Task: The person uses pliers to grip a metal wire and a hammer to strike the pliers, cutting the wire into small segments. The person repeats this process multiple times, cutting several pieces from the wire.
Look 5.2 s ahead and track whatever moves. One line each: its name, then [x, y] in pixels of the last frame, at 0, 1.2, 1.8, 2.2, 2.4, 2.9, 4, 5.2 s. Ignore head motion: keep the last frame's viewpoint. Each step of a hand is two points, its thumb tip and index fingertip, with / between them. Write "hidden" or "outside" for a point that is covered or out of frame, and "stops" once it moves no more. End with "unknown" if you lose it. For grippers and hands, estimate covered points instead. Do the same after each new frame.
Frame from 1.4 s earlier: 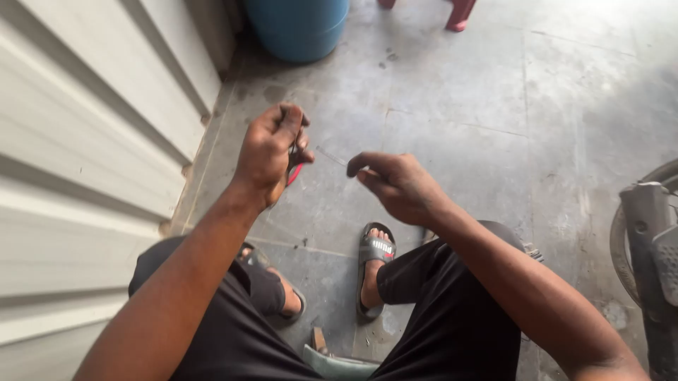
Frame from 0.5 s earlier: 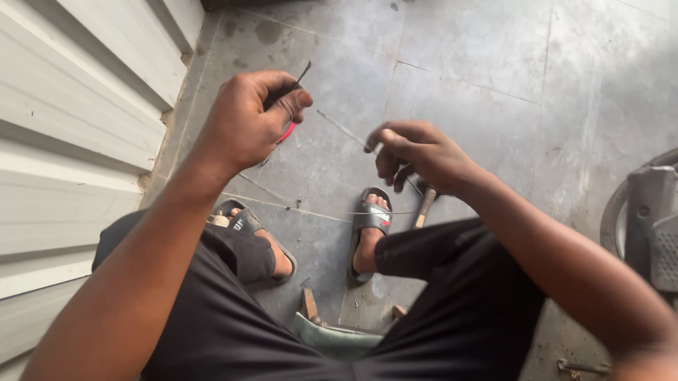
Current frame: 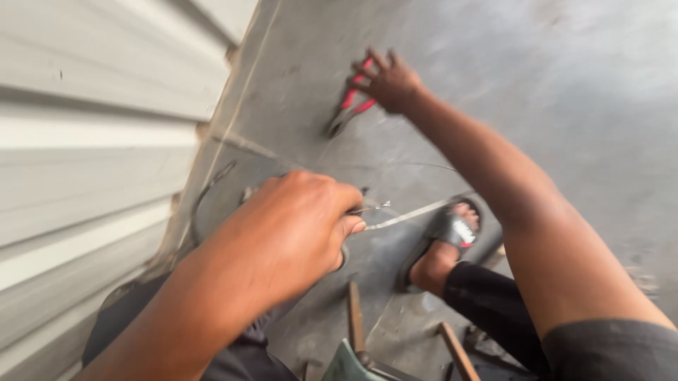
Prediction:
red-handled pliers: [349, 108] [497, 88] [454, 261] [448, 257] [444, 254] [445, 254] [440, 280] [449, 310]
short dark wire piece: [366, 207] [339, 173] [395, 200] [405, 217] [412, 207] [428, 214] [439, 241] [440, 283]
left hand: [357, 227]/[340, 233] [344, 169]/[356, 161] [410, 183]/[401, 186] [421, 208]/[411, 204] [417, 214]/[410, 211] [423, 228]/[424, 218] [428, 256]/[426, 253] [428, 298]/[423, 296]
right hand: [381, 103]/[348, 81] [495, 110]/[504, 117] [498, 380]/[433, 299] [481, 364]/[425, 277] [466, 355]/[428, 277] [455, 314]/[448, 274] [432, 348]/[407, 303] outside/[413, 361]

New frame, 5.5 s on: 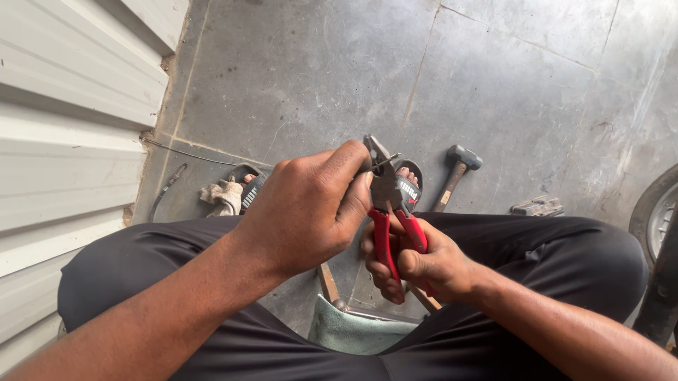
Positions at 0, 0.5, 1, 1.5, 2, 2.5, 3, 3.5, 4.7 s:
red-handled pliers: [392, 212] [377, 210] [371, 211] [371, 207] [375, 206] [388, 202] [610, 217] hidden [422, 115]
long metal wire: [228, 163] [228, 163] [228, 163] [228, 163] [228, 163] [228, 163] [228, 163] [228, 163] [337, 114]
short dark wire piece: [376, 165] [335, 153] [341, 161] [347, 170] [350, 168] [333, 144] [225, 36] hidden [258, 113]
left hand: [368, 180]/[361, 181] [345, 158]/[339, 165] [357, 172]/[347, 175] [358, 196]/[351, 194] [364, 196]/[360, 193] [355, 160]/[354, 167] [232, 47]/[230, 65] unknown
right hand: [408, 260]/[367, 252] [384, 248]/[359, 216] [377, 247]/[360, 225] [376, 242]/[363, 221] [366, 251]/[371, 238] [375, 230]/[370, 216] [603, 201]/[600, 180] unknown

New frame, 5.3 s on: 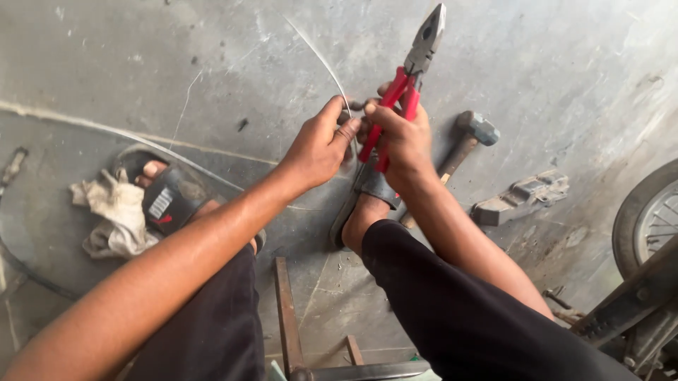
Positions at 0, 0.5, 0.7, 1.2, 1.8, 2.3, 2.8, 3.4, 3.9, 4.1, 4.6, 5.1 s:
red-handled pliers: [410, 78] [409, 107] [408, 100] [416, 125] [384, 133] [377, 134] [406, 111] [380, 95] [367, 90] [365, 90] [362, 86] [361, 77]
wooden-handled hammer: [459, 153] [459, 153] [459, 153] [459, 153] [459, 153] [459, 153] [459, 153] [459, 153] [459, 160] [461, 152] [433, 114] [443, 107]
long metal wire: [254, 194] [275, 177] [270, 178] [246, 196] [218, 169] [223, 170] [448, 128] outside [568, 30] outside [556, 45] [547, 56]
left hand: [357, 116]/[365, 115] [374, 138]/[385, 130] [372, 124]/[384, 133] [334, 70]/[341, 63] [351, 115]/[356, 105] [352, 115]/[353, 105] [377, 256]/[372, 214] [361, 117]/[348, 101] [328, 97]/[329, 97] [330, 86]/[327, 89] [329, 83]/[327, 86] [330, 74]/[328, 77]
right hand: [377, 106]/[387, 87] [382, 129]/[382, 117] [385, 121]/[387, 104] [411, 163]/[395, 119] [384, 170]/[370, 133] [367, 173]/[362, 142] [386, 109]/[385, 122] [424, 133]/[425, 144] [450, 160]/[453, 156] [449, 159]/[456, 150] [421, 132]/[441, 116] [434, 124]/[454, 113]

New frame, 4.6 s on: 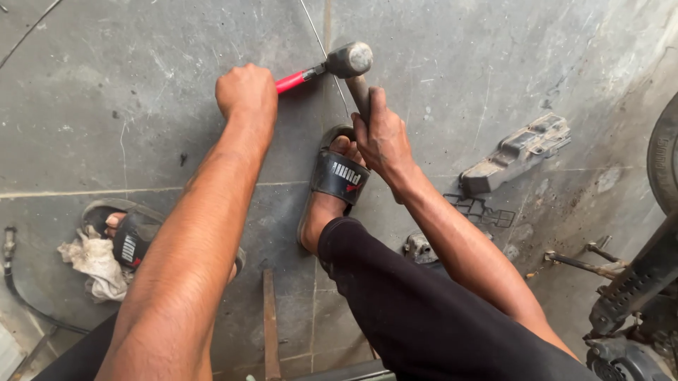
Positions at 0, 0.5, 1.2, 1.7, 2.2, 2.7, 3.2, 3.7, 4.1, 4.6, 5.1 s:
red-handled pliers: [295, 80] [292, 71] [291, 77] [288, 76] [289, 82] [283, 77] [286, 70] [267, 111] [323, 114] [316, 143] [310, 164]
wooden-handled hammer: [360, 93] [366, 84] [368, 76] [365, 96] [391, 101] [353, 77] [361, 88] [411, 114] stops
long metal wire: [310, 21] [318, 26] [319, 39] [319, 55] [316, 56] [313, 52] [316, 49] outside outside [87, 149] [64, 165]
left hand: [257, 87]/[260, 90] [258, 78]/[259, 80] [251, 88]/[250, 86] [242, 82]/[242, 83] [235, 100]/[230, 83] [231, 96]/[224, 77] [245, 94]/[235, 72] [246, 179]/[223, 187] [310, 214]/[293, 188] [270, 136]/[260, 135] [263, 140]/[255, 141]
right hand: [357, 115]/[372, 93] [365, 104]/[382, 87] [360, 102]/[377, 82] [365, 129]/[377, 109] [379, 118]/[396, 102] [347, 102]/[362, 85] [355, 107]/[371, 91] [406, 116]/[422, 107] [297, 147]/[299, 139] [309, 188]/[307, 170] [320, 217]/[286, 178]

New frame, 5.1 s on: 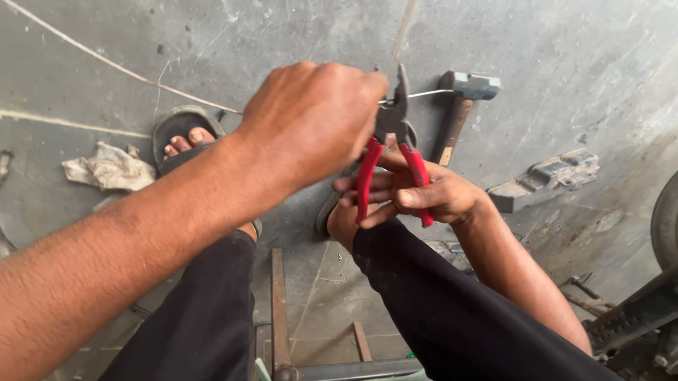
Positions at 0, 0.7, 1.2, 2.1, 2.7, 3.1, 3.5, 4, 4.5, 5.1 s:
red-handled pliers: [393, 143] [388, 150] [386, 149] [394, 130] [460, 120] [455, 132] [376, 151] [374, 118] [349, 84] [346, 68]
long metal wire: [148, 81] [145, 91] [149, 93] [145, 118] [175, 110] [158, 115] [160, 114] [195, 77] outside outside
left hand: [366, 105]/[355, 105] [374, 139]/[355, 115] [356, 129]/[351, 111] [328, 111]/[331, 108] [343, 182]/[334, 175] [325, 113]/[329, 109] [326, 107]/[330, 109] [332, 94]/[346, 71] [317, 132]/[305, 117] [311, 112]/[310, 85]
right hand: [401, 198]/[355, 152] [388, 199]/[349, 164] [398, 188]/[351, 175] [381, 183]/[377, 143] [412, 155]/[420, 134] [419, 158]/[428, 136] [370, 193]/[360, 157] [361, 141]/[353, 136] [318, 71]/[337, 92] [328, 47]/[333, 82]

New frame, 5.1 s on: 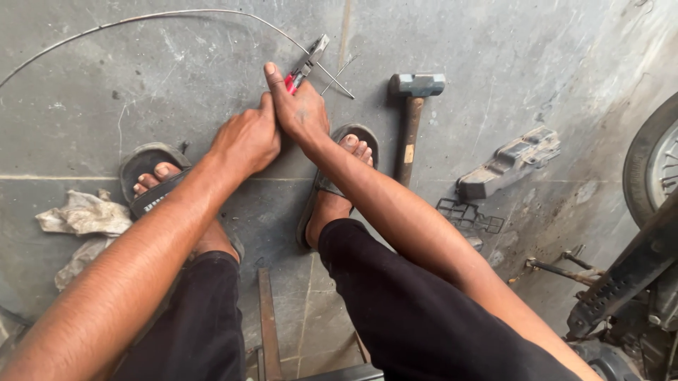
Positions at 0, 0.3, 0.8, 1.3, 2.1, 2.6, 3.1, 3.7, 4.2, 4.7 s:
red-handled pliers: [293, 80] [285, 75] [282, 83] [291, 87] [291, 87] [290, 82] [286, 85] [301, 109] [303, 106] [304, 111]
wooden-handled hammer: [413, 117] [413, 117] [411, 119] [411, 107] [379, 93] [358, 94] [347, 98] [355, 106] [357, 109] [369, 118]
long metal wire: [159, 15] [166, 9] [149, 22] [142, 20] [141, 26] [207, 14] [227, 15] [169, 41] [179, 37] [183, 43]
left hand: [266, 128]/[262, 102] [270, 120]/[265, 99] [274, 86]/[241, 74] [279, 103]/[257, 94] [277, 103]/[257, 96] [270, 100]/[257, 94] [261, 99]/[258, 92] [297, 119]/[274, 113] [308, 117]/[284, 118] [304, 118]/[281, 114]
right hand: [270, 64]/[286, 95] [261, 61]/[283, 95] [403, 104]/[410, 111] [391, 134]/[398, 118] [356, 126]/[376, 106] [351, 126]/[370, 111] [347, 126]/[364, 113] [347, 132]/[364, 118] [355, 132]/[368, 119] [365, 138]/[376, 122]

